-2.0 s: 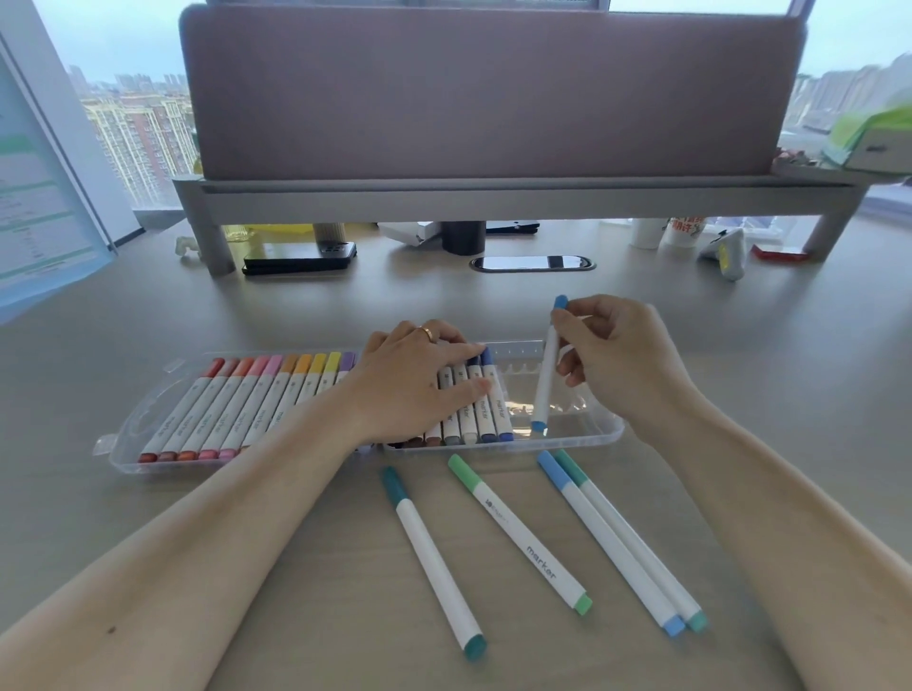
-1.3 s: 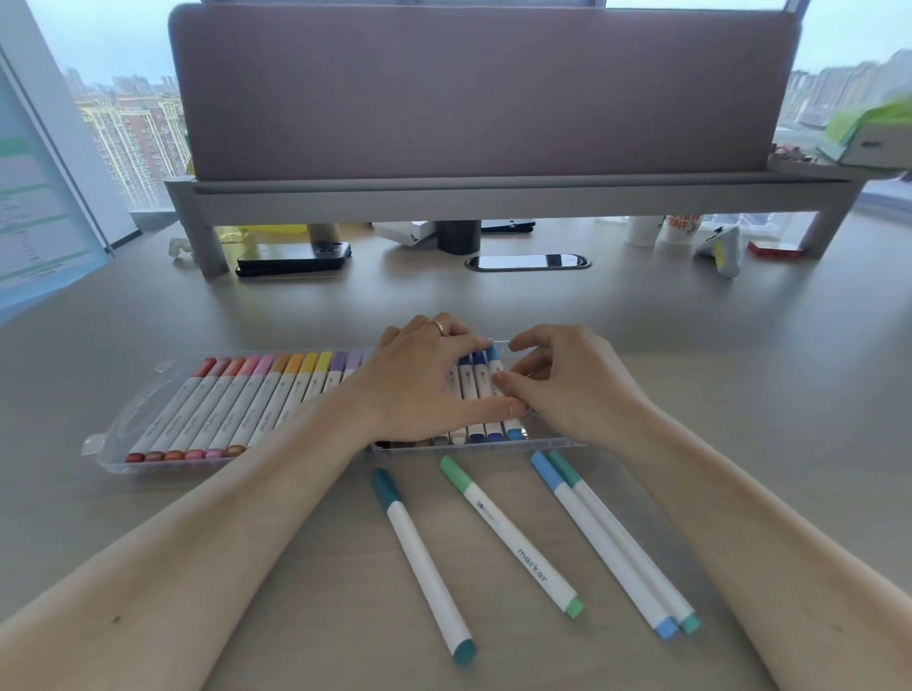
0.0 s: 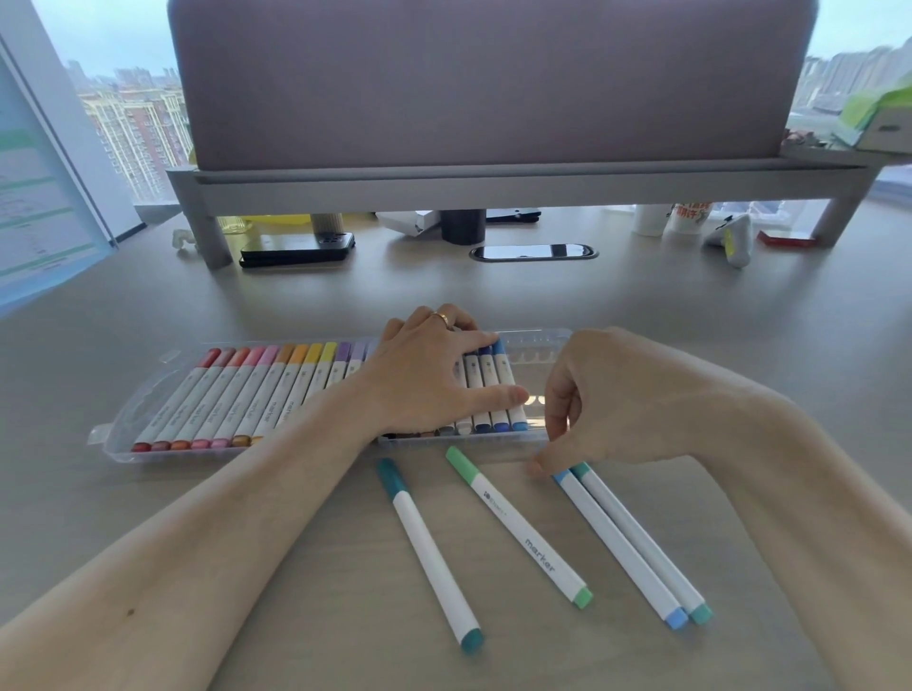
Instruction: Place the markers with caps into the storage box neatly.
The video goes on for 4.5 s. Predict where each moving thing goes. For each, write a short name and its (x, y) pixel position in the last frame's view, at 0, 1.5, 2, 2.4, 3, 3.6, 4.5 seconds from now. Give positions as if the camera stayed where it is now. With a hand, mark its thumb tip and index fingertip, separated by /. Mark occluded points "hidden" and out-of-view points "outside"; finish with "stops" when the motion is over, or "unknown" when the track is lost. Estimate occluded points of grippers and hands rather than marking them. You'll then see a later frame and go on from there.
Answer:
light-blue-capped white marker: (616, 540) (534, 364) (524, 380) stops
dark-teal-capped white marker: (429, 554) (429, 554) (429, 554) (429, 554) (429, 554) (444, 549) (543, 347)
left hand: (524, 386)/(498, 330) (518, 381)/(498, 329) (532, 391)/(507, 321) (545, 397)/(519, 330) (529, 392)/(510, 336) (501, 373)/(516, 337) (524, 378)/(515, 334)
right hand: (517, 473)/(558, 449) (532, 331)/(526, 320) (518, 363)/(525, 310) (526, 361)/(532, 303) (537, 326)/(530, 318) (393, 497)/(440, 488) (543, 324)/(522, 323)

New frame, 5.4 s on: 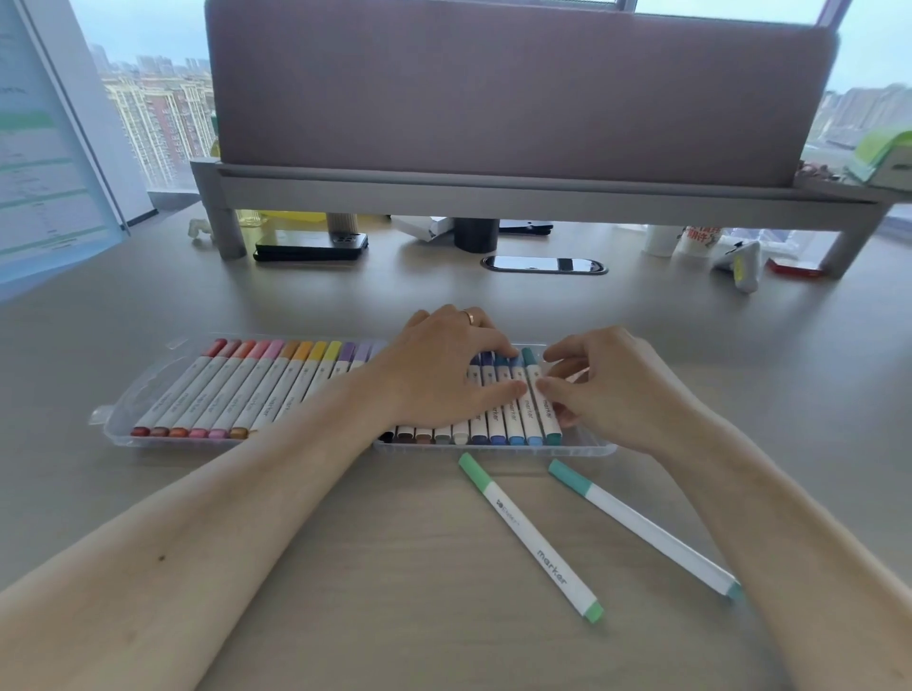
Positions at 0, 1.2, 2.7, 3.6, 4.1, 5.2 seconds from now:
turquoise-capped white marker: (646, 530) (646, 530) (566, 391) (562, 397) stops
light-green-capped white marker: (530, 537) (530, 537) (530, 537) (530, 537) (535, 529) (568, 389)
left hand: (526, 378)/(517, 349) (554, 388)/(530, 343) (576, 401)/(541, 342) (578, 404)/(548, 345) (542, 381)/(547, 344) (547, 385)/(536, 346)
right hand: (540, 375)/(542, 351) (578, 513)/(615, 485) (562, 376)/(562, 346) (554, 382)/(556, 355) (488, 519)/(531, 504) (544, 361)/(564, 370)

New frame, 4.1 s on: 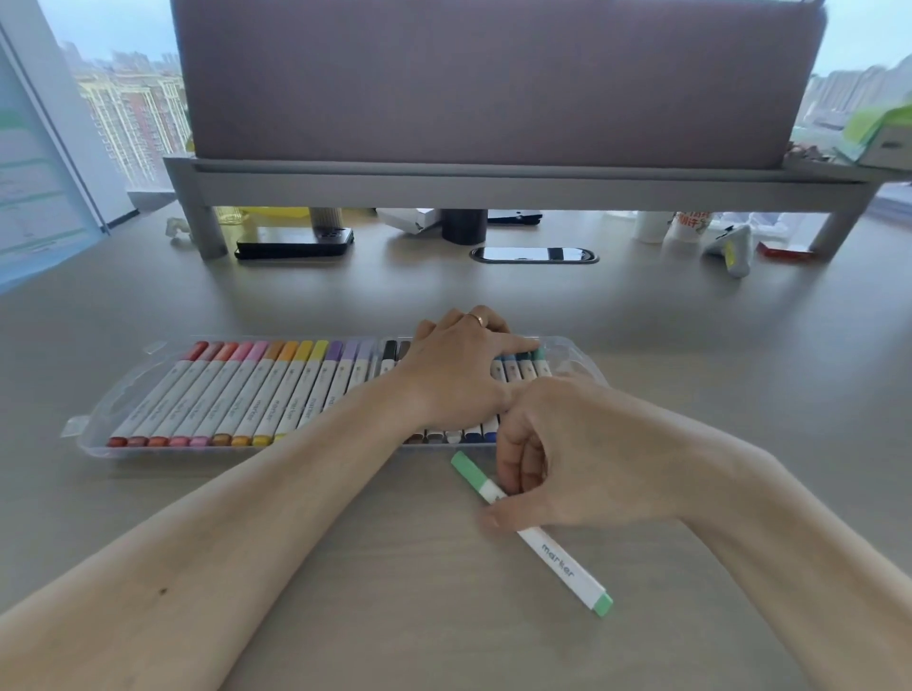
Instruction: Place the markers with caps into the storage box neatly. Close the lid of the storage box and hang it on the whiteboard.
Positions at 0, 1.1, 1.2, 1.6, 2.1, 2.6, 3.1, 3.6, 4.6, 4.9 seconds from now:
light-green-capped white marker: (532, 533) (559, 383) (557, 394) (558, 393) (557, 394) (556, 393) (557, 395) hidden hidden hidden
left hand: (535, 375)/(539, 336) (541, 378)/(528, 339) (540, 378)/(527, 338) (584, 407)/(552, 339) (580, 408)/(548, 341) (578, 398)/(548, 341) (576, 392)/(546, 342) (414, 403)/(404, 340) (185, 375)/(146, 326) (174, 228)/(191, 201)
right hand: (483, 521)/(527, 503) (537, 354)/(558, 363) (540, 363)/(555, 352) (559, 383)/(551, 350) (560, 387)/(551, 351) (555, 385)/(551, 351) (547, 366)/(548, 357) (459, 425)/(474, 352) (449, 449)/(473, 359) (446, 452)/(486, 363)

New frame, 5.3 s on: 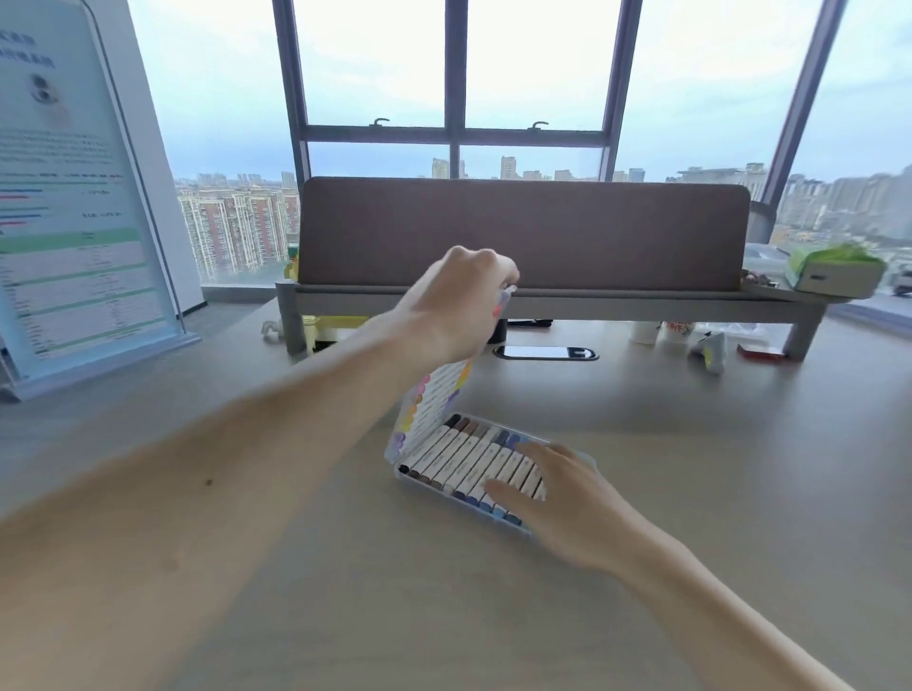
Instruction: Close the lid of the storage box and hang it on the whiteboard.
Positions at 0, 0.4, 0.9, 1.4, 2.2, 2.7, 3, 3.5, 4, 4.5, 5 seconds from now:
clear plastic hinged marker box: (459, 442) (490, 462) (467, 448) (450, 446) (455, 436) (461, 432) (465, 432) (460, 434) stops
left hand: (480, 291)/(489, 297) (523, 377)/(548, 359) (460, 443)/(462, 445) (444, 500)/(441, 490) (449, 476)/(442, 475) (450, 460)/(449, 449) (435, 469)/(452, 459) (449, 468)/(445, 474) (443, 472)/(433, 483) (444, 470)/(436, 484) (495, 485)/(506, 483)
right hand: (488, 477)/(505, 440) (582, 418)/(575, 374) (504, 443)/(501, 437) (482, 492)/(487, 484) (492, 474)/(487, 466) (476, 453)/(473, 446) (484, 456)/(487, 453) (475, 463)/(482, 462) (505, 471)/(486, 465) (501, 470)/(486, 464) (499, 432)/(484, 437)

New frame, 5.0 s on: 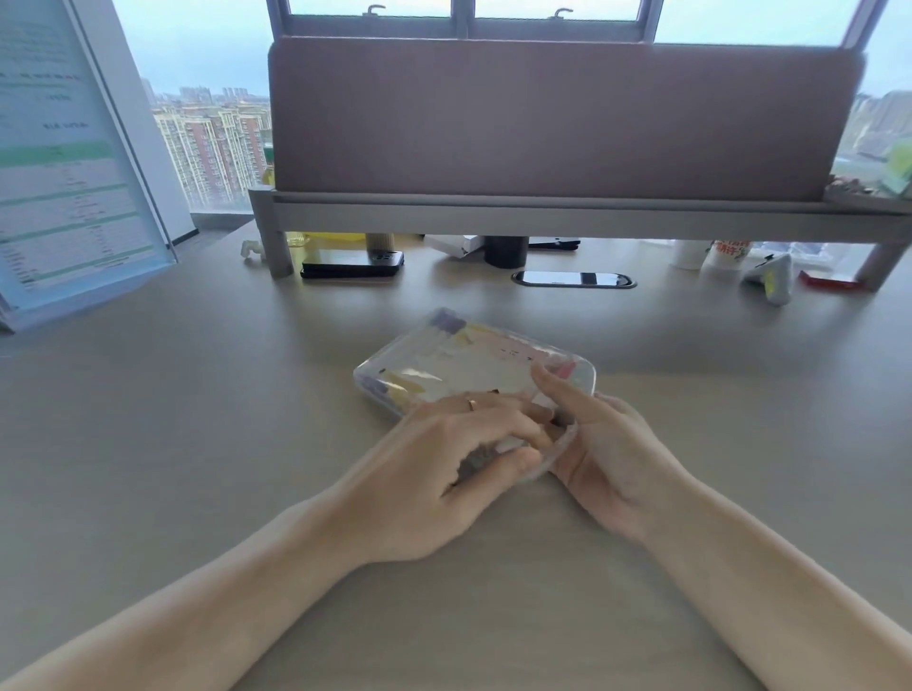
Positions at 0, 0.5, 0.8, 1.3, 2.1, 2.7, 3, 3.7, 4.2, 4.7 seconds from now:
clear plastic hinged marker box: (475, 382) (487, 357) (492, 353) (382, 418) hidden hidden hidden hidden hidden hidden
left hand: (530, 443)/(543, 440) (422, 367)/(416, 328) (416, 369)/(416, 330) (284, 440)/(289, 425) unknown
right hand: (531, 373)/(509, 378) (562, 363)/(563, 329) (557, 368)/(568, 332) (460, 401)/(471, 364) unknown

